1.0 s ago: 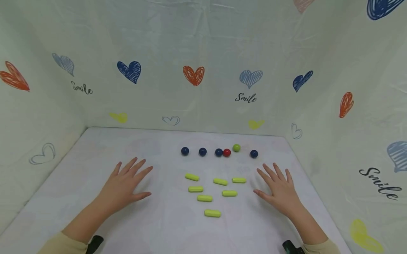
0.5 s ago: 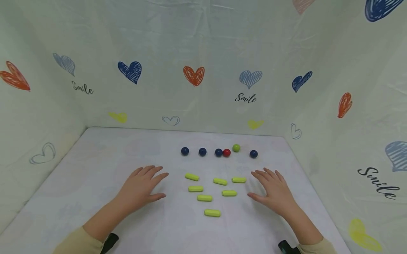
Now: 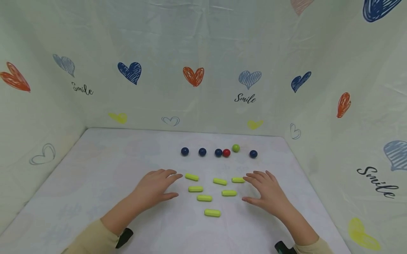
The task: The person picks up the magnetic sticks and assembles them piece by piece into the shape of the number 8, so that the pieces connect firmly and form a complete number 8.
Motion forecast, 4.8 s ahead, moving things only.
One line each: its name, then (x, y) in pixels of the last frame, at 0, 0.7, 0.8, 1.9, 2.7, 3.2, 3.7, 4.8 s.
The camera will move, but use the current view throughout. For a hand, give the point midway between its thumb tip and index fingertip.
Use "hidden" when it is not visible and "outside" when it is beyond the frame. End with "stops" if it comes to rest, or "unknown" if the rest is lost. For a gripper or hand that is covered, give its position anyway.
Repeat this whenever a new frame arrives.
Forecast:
yellow-green magnetic stick: (212, 213) (212, 213) (212, 213) (212, 213) (213, 211) (211, 203) (203, 186) (194, 164)
left hand: (177, 188) (198, 199) (199, 201) (208, 220) (208, 214) (205, 205) (198, 190) (189, 168)
right hand: (242, 191) (232, 200) (231, 201) (228, 213) (227, 216) (224, 210) (220, 195) (209, 164)

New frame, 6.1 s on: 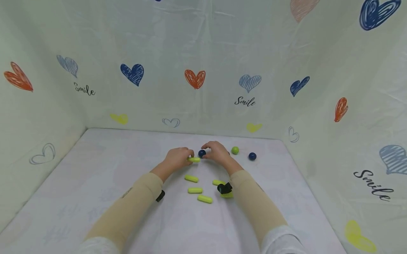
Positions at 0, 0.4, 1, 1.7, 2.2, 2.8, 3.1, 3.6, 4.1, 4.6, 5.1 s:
dark blue magnetic ball: (202, 153) (202, 153) (202, 152) (206, 152) (207, 158) (207, 162) (205, 164) (203, 165) (203, 163) stops
right hand: (200, 154) (199, 154) (199, 154) (202, 153) (204, 159) (202, 163) (201, 165) (200, 166) (198, 165) (199, 163) (200, 162)

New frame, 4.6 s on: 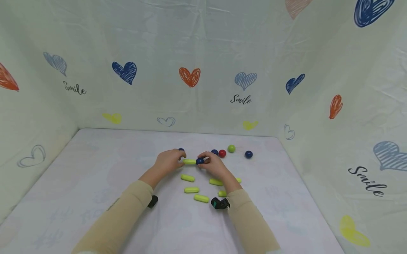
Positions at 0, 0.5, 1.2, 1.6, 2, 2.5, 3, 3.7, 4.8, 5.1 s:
dark blue magnetic ball: (181, 150) (181, 150) (180, 152) (181, 152) (181, 152) (181, 153) (180, 155) (182, 158) stops
left hand: (181, 163) (179, 158) (177, 155) stops

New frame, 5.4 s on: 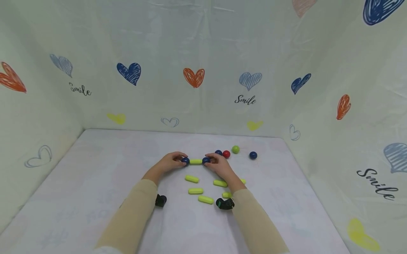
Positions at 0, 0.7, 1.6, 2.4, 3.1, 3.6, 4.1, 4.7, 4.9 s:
yellow-green magnetic stick: (192, 179) (192, 179) (192, 179) (191, 178) (190, 173) (189, 173) (186, 172) stops
right hand: (203, 161) (200, 163) (186, 180) (186, 180) (186, 173) (185, 171) stops

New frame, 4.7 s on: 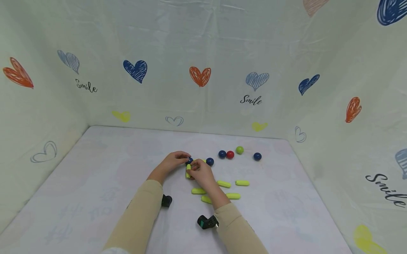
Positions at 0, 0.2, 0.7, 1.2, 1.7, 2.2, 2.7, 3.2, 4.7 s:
right hand: (186, 170) (186, 169) (186, 169) (197, 164) (212, 158) (219, 155) (220, 155) (219, 155) (215, 160)

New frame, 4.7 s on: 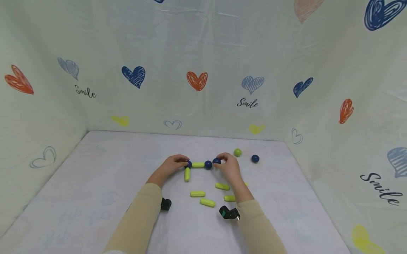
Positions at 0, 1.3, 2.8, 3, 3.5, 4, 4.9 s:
dark blue magnetic ball: (216, 162) (203, 173) (188, 183) stops
right hand: (213, 163) (198, 174) (182, 185) (182, 185) (182, 185) (181, 185) (187, 189)

